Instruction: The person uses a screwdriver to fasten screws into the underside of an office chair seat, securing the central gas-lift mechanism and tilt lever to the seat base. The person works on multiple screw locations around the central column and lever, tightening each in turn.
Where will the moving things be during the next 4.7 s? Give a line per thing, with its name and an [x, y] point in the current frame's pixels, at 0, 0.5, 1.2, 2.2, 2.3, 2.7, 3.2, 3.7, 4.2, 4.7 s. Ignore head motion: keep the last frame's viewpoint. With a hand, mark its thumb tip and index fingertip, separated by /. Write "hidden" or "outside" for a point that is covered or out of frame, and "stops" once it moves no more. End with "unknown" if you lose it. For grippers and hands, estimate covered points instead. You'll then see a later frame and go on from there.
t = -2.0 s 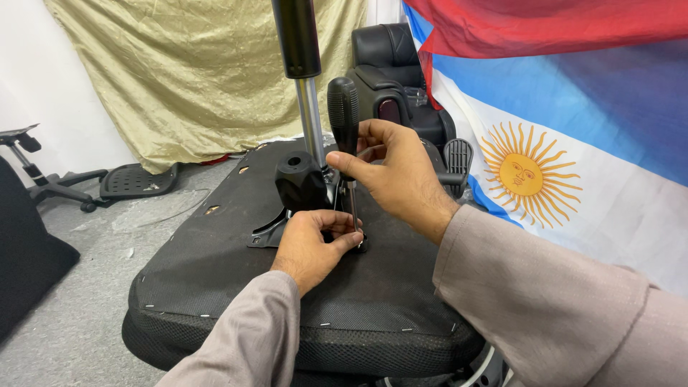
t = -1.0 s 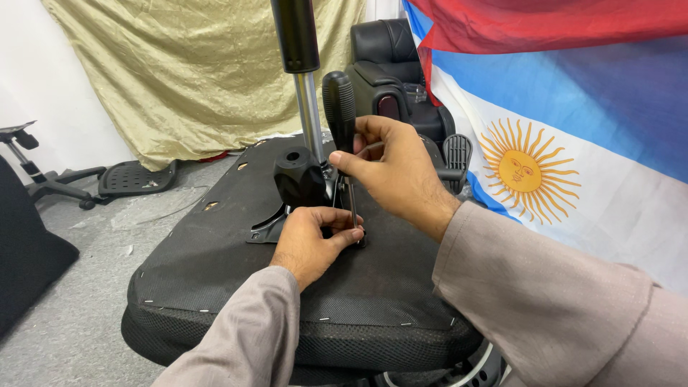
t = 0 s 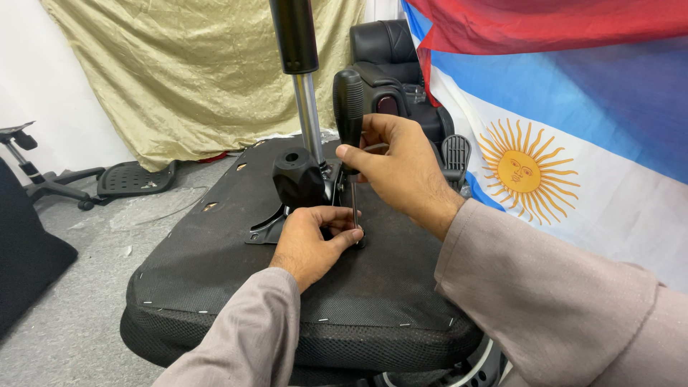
black-handled screwdriver: [349, 133] [364, 132] [354, 132] [358, 132] [354, 132] [357, 134] [349, 134] stops

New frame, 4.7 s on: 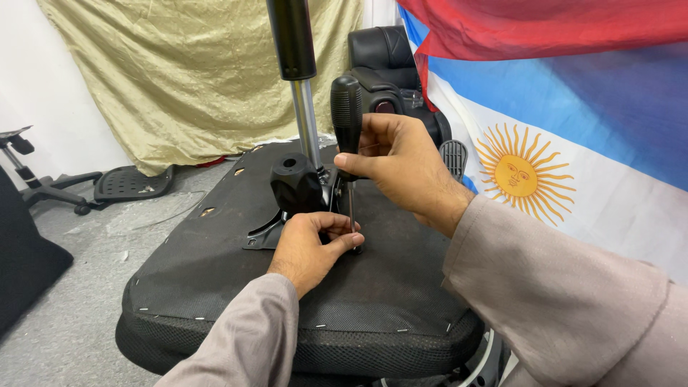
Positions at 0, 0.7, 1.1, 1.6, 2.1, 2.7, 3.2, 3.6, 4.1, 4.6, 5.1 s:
black-handled screwdriver: [347, 139] [356, 133] [361, 133] [361, 133] [343, 135] [330, 137] [342, 136] [361, 130] [357, 132] [351, 134] [349, 131]
right hand: [338, 160]/[335, 140] [345, 148]/[343, 134] [341, 149]/[346, 140] [346, 148]/[349, 129] [334, 156]/[336, 130] [324, 167]/[345, 144] [333, 153]/[340, 128] [343, 139]/[355, 122] [342, 151]/[348, 123] [334, 153]/[339, 124] [339, 140]/[337, 121]

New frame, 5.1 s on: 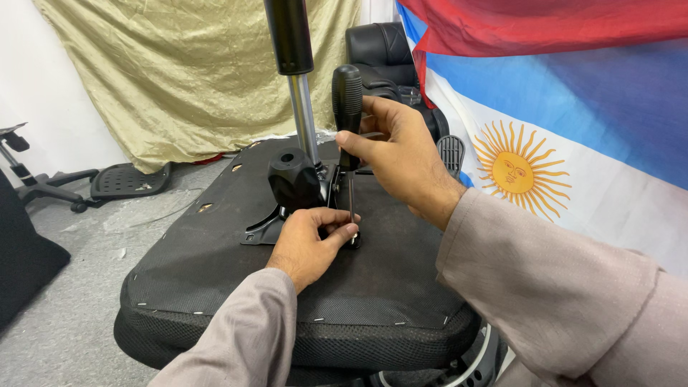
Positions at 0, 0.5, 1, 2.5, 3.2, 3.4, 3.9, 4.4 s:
black-handled screwdriver: [348, 127] [357, 128] [346, 129] [362, 127] [355, 128] [371, 127] [394, 178] [374, 202]
right hand: [337, 135]/[335, 117] [335, 148]/[341, 137] [332, 153]/[339, 139] [336, 145]/[344, 126] [349, 160]/[342, 142] [363, 150]/[359, 129] [382, 179]/[389, 162] [358, 226]/[368, 228]

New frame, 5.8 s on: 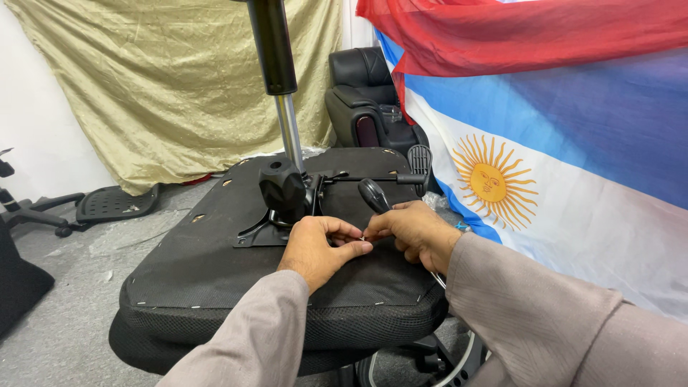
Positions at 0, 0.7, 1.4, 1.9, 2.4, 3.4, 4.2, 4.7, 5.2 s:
black-handled screwdriver: [381, 205] [423, 220] [365, 214] [343, 235] [357, 228] [377, 228] [400, 229] [397, 221] [400, 227]
black chair seat with gas-lift mechanism: [288, 236] [288, 236] [288, 236] [289, 233] [303, 237] [322, 230] [324, 231] [322, 232] [308, 244]
left hand: [369, 250]/[362, 238] [383, 249]/[371, 240] [374, 248]/[368, 236] [261, 238]/[230, 233] [232, 242]/[172, 258] [303, 315]/[235, 331] [254, 232]/[228, 272] [248, 237]/[243, 257] [231, 265]/[228, 291]
right hand: [372, 229]/[378, 228] [435, 243]/[439, 241] [363, 231]/[380, 224] [335, 248]/[355, 235] [349, 244]/[362, 219] [379, 243]/[394, 236] [396, 243]/[404, 224] [392, 235]/[398, 219] [397, 244]/[400, 227]

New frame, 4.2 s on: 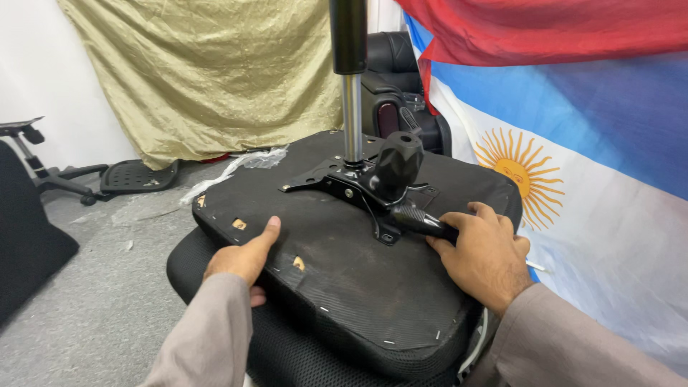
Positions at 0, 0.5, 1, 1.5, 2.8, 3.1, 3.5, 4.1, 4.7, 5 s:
black-handled screwdriver: [432, 226] [429, 217] [432, 224] [426, 224] [405, 224] [409, 225] [418, 217] [416, 215] [409, 225] [420, 211]
black chair seat with gas-lift mechanism: [357, 226] [356, 226] [341, 239] [336, 237] [352, 229] [353, 229] [358, 230] [362, 227] stops
left hand: [278, 223]/[248, 262] [271, 228]/[263, 247] [255, 257]/[249, 282] [265, 258]/[233, 314] [285, 236]/[240, 221] [280, 231]/[229, 216] [284, 241]/[232, 229] [296, 258]/[248, 238] [305, 254]/[258, 233] [319, 259]/[269, 245]
right hand: [428, 240]/[436, 219] [424, 232]/[429, 215] [430, 241]/[431, 223] [422, 240]/[422, 220] [411, 237]/[411, 225] [415, 237]/[413, 225] [425, 229]/[422, 215] [426, 227]/[424, 214] [418, 236]/[421, 221] [426, 224]/[429, 208]

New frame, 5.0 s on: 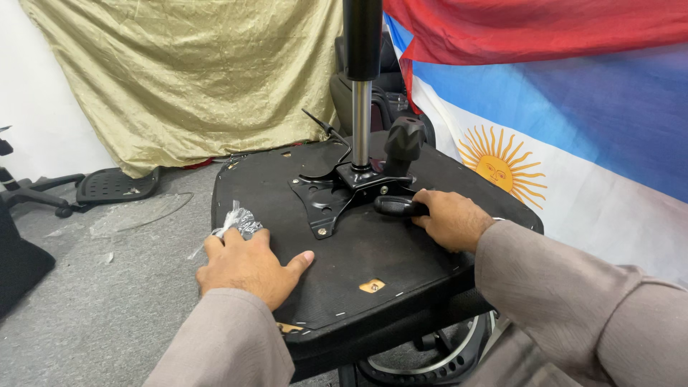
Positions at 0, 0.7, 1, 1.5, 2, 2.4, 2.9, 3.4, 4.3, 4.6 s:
black-handled screwdriver: [410, 207] [393, 221] [402, 221] [412, 203] [408, 201] [402, 206] [404, 196] [401, 157] [407, 142] [408, 144]
left hand: [312, 255]/[261, 243] [337, 233]/[311, 197] [342, 237]/[318, 198] [355, 239]/[331, 202] [346, 218]/[306, 177] [346, 216]/[310, 183] [356, 214]/[310, 188] [371, 226]/[371, 215] [394, 231]/[395, 228] [402, 230]/[399, 225]
right hand: [416, 220]/[417, 205] [401, 232]/[401, 219] [409, 233]/[406, 213] [419, 217]/[416, 200] [417, 215]/[413, 199] [411, 219]/[404, 203] [418, 209]/[407, 194] [394, 177]/[385, 173] [398, 162]/[394, 138] [395, 167]/[395, 143]

